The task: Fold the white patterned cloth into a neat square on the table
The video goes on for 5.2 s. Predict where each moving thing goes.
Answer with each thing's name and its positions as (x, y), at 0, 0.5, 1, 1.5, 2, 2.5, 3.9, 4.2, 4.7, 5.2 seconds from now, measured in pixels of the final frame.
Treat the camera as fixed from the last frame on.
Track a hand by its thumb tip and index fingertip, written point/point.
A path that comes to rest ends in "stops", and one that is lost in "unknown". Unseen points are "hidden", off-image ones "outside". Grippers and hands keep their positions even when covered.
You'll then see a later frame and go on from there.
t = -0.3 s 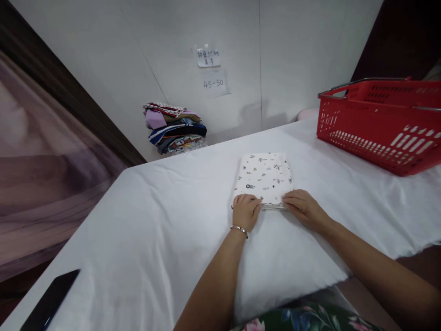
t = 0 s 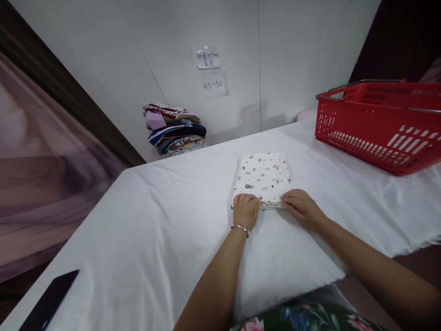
left hand: (259, 202)/(262, 202) (256, 203)/(261, 201) (261, 206)/(265, 203) (258, 205)/(263, 205) (259, 203)/(263, 205) (260, 205)/(264, 205) (262, 205)/(265, 202) (270, 208)/(273, 209) (267, 206)/(273, 206) (267, 206)/(272, 205)

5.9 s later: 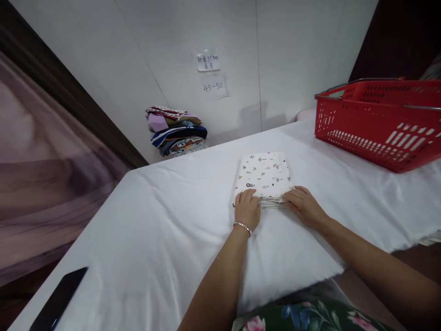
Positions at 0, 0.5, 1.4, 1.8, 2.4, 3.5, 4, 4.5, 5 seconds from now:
left hand: (258, 206)/(261, 203) (255, 204)/(259, 205) (264, 210)/(269, 199) (263, 210)/(270, 200) (264, 211)/(270, 201) (265, 211)/(270, 200) (266, 212)/(271, 202) (267, 212)/(271, 201) (246, 204)/(252, 194)
right hand: (286, 201)/(281, 200) (286, 202)/(281, 202) (287, 205)/(280, 204) (271, 196)/(270, 182) (282, 164)/(285, 167) (279, 159)/(282, 161) (279, 158)/(282, 158) (260, 177)/(259, 168) (255, 186)/(252, 179)

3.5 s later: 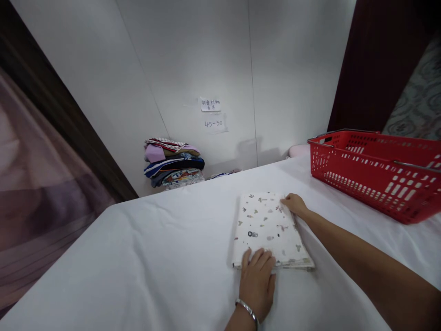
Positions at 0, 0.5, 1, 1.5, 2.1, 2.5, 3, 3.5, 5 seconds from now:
left hand: (274, 276)/(280, 259) (276, 278)/(280, 262) (278, 278)/(281, 262) (251, 265)/(257, 251) (236, 266)/(241, 257) (236, 264)/(242, 257) (237, 265)/(242, 258) (239, 263)/(242, 257) (240, 263)/(242, 257)
right hand: (282, 200)/(285, 202) (282, 200)/(285, 198) (263, 222)/(262, 210) (260, 237)/(255, 225) (252, 264)/(246, 263) (250, 259)/(246, 262) (250, 260)/(247, 263) (250, 267)/(246, 265) (251, 260)/(245, 257)

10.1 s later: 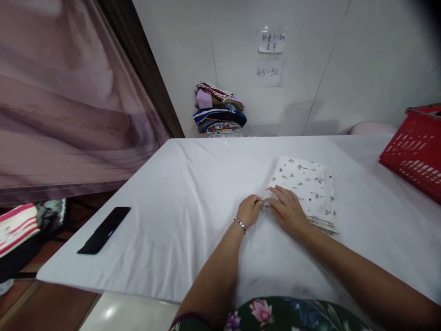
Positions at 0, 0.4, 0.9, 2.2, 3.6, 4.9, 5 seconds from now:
right hand: (273, 206)/(267, 201) (271, 206)/(265, 203) (270, 204)/(265, 206) (345, 222)/(340, 225) (334, 217)/(346, 222) (333, 222)/(341, 224) (334, 222)/(340, 223)

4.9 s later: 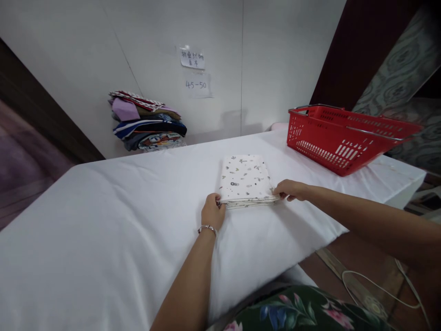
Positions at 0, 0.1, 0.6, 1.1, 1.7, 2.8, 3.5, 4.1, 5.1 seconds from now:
right hand: (273, 195)/(277, 195) (273, 195)/(277, 194) (273, 195)/(274, 195) (271, 196)/(272, 197) (271, 194)/(272, 199) (269, 192)/(267, 192) (267, 196)/(268, 202) (272, 194)/(269, 194) (275, 199)/(276, 188)

